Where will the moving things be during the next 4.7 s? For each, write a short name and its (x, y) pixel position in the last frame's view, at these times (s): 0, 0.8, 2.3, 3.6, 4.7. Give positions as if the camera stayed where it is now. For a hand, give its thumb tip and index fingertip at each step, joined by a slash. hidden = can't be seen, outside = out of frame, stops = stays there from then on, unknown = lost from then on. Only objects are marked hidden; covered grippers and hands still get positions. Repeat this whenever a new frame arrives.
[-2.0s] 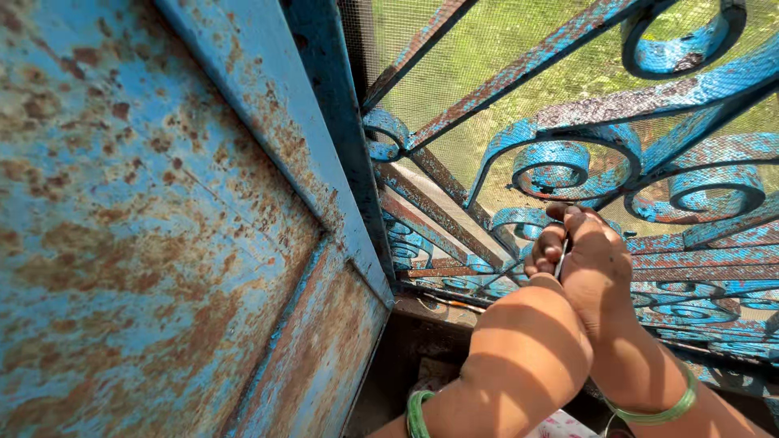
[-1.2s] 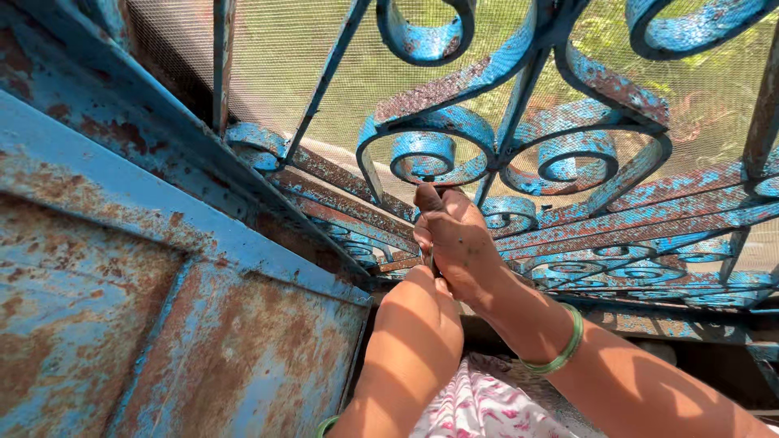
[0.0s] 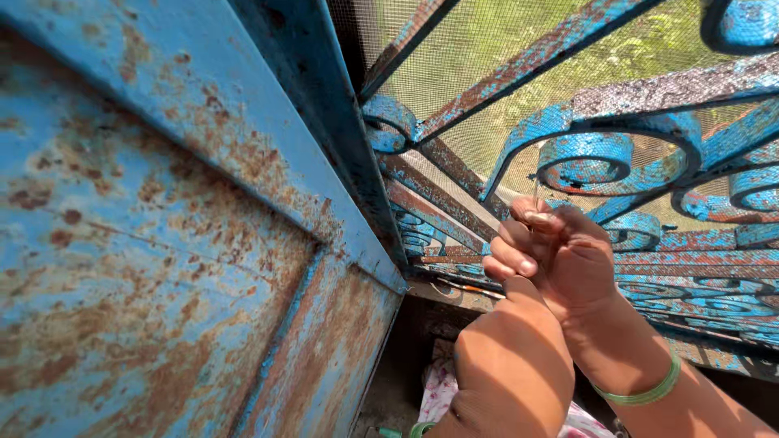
metal scissors: (537, 207) hidden (577, 236) (577, 251) (562, 263)
left hand: (547, 328)/(529, 316) (539, 315)/(528, 310) (576, 356)/(551, 343) (569, 338)/(551, 317) (564, 292)/(573, 282)
right hand: (557, 206)/(553, 233) (609, 214)/(524, 232) (623, 195)/(573, 251) (563, 239)/(567, 245) (561, 273)/(548, 268)

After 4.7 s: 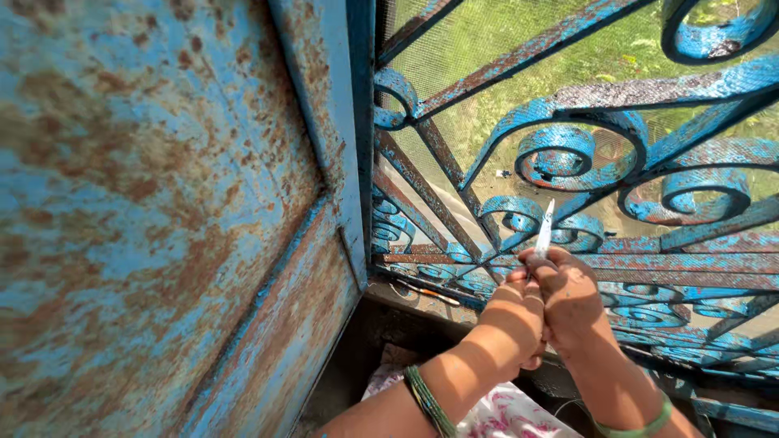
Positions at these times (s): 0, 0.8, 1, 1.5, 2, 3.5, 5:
metal scissors: (539, 249) (559, 247) (550, 243) (544, 247) (535, 257) (548, 272) (549, 251)
left hand: (540, 277)/(545, 269) (553, 314)/(558, 274) (548, 309)/(547, 284) (539, 312)/(535, 296) (542, 291)/(537, 276) (539, 321)/(548, 344) (539, 339)/(535, 330)
right hand: (542, 256)/(530, 253) (551, 251)/(540, 246) (555, 259)/(547, 257) (554, 252)/(540, 252) (545, 258)/(531, 256) (555, 268)/(537, 270) (541, 271)/(541, 271)

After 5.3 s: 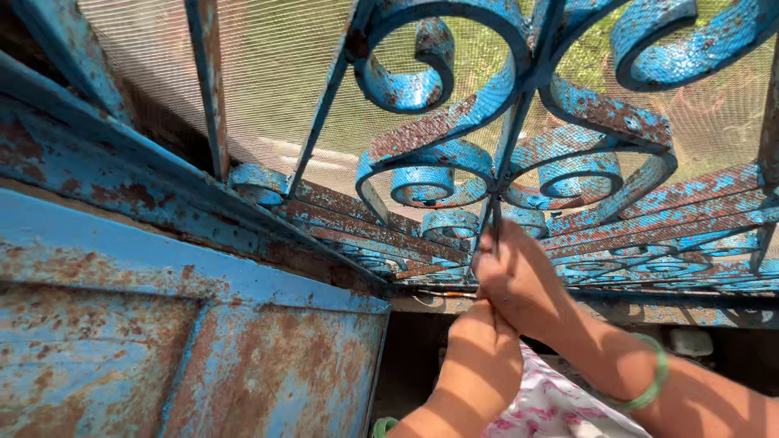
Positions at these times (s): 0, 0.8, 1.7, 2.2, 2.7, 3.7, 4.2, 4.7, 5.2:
metal scissors: (495, 241) (491, 277) (501, 244) (561, 271) (552, 246) (518, 264) (518, 263) (554, 249) (540, 261)
left hand: (504, 321)/(507, 321) (502, 353)/(491, 347) (517, 331)/(510, 332) (560, 336)/(563, 348) (550, 303)/(570, 334) (530, 310)/(550, 331) (518, 333)/(543, 340) (567, 322)/(553, 315) (529, 352)/(520, 340)
right hand: (483, 252)/(488, 253) (464, 306)/(480, 299) (487, 265)/(492, 260) (554, 269)/(537, 257) (543, 282)/(554, 273) (511, 267)/(512, 265) (508, 273)/(507, 262) (520, 263)/(532, 236) (517, 272)/(527, 246)

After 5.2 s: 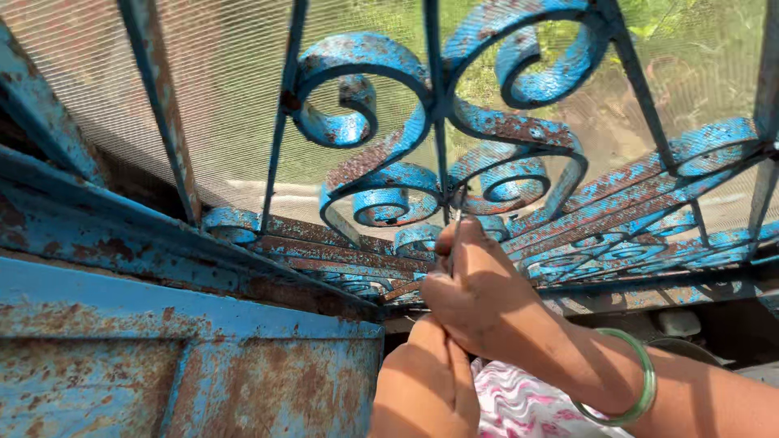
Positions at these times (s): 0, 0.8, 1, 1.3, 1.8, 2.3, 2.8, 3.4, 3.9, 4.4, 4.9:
metal scissors: (454, 249) (510, 220) (522, 220) (525, 235) (546, 198) (546, 243) (551, 234) (561, 228) (566, 220) (563, 208) (582, 209)
left hand: (458, 331)/(454, 322) (531, 320)/(515, 303) (534, 320)/(515, 299) (530, 317)/(515, 289) (564, 309)/(542, 296) (584, 309)/(577, 290) (561, 296)/(562, 284) (557, 280)/(575, 305) (573, 280)/(590, 298) (581, 261)/(595, 292) (587, 247)/(601, 260)
right hand: (436, 262)/(441, 238) (487, 243)/(494, 229) (499, 235)/(493, 227) (510, 236)/(508, 229) (547, 220)/(537, 218) (537, 234)/(524, 229) (545, 234)/(532, 234) (554, 224)/(548, 230) (564, 217)/(552, 229) (550, 208)/(536, 209) (581, 196)/(576, 207)

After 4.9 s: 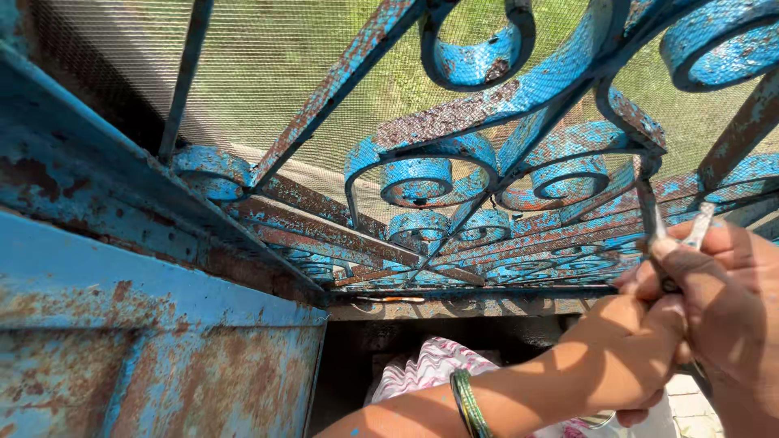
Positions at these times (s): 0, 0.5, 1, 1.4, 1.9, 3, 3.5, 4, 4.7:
metal scissors: (665, 253) (677, 233) (614, 255) (595, 247) (672, 262) (709, 296) (716, 209) (744, 210) (703, 188)
left hand: (665, 296)/(673, 313) (701, 301)/(671, 349) (635, 320)/(623, 360) (615, 284)/(614, 298) (671, 297)/(642, 276) (730, 352)/(750, 351) outside/(764, 389) outside (770, 351)/(739, 283)
right hand: (666, 239)/(650, 247) (694, 230)/(671, 238) (610, 255)/(612, 258) (600, 289)/(585, 269) (688, 214)/(673, 254) (713, 228)/(750, 137) (705, 220)/(714, 88) (728, 238)/(730, 138) (668, 212)/(686, 118)

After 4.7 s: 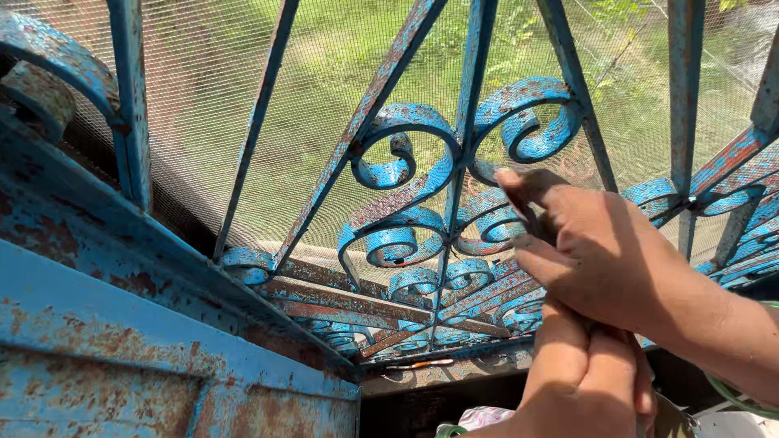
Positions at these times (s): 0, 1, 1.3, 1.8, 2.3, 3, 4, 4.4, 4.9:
metal scissors: (532, 224) (596, 235) (596, 192) (619, 187) (639, 161) (578, 116) (625, 136) (615, 177) (571, 204)
left hand: (602, 315)/(583, 276) (624, 302)/(616, 296) (671, 289)/(696, 331) (692, 291)/(739, 336) (698, 287)/(735, 338) (688, 278)/(716, 335) (686, 273)/(706, 337) (679, 265)/(697, 330) (602, 272)/(650, 334)
right hand: (514, 243)/(509, 186) (574, 235)/(570, 148) (587, 224)/(588, 156) (599, 213)/(603, 145) (572, 183)/(572, 119) (548, 189)/(554, 137) (598, 226)/(610, 187) (605, 203)/(621, 171) (539, 200)/(525, 193)

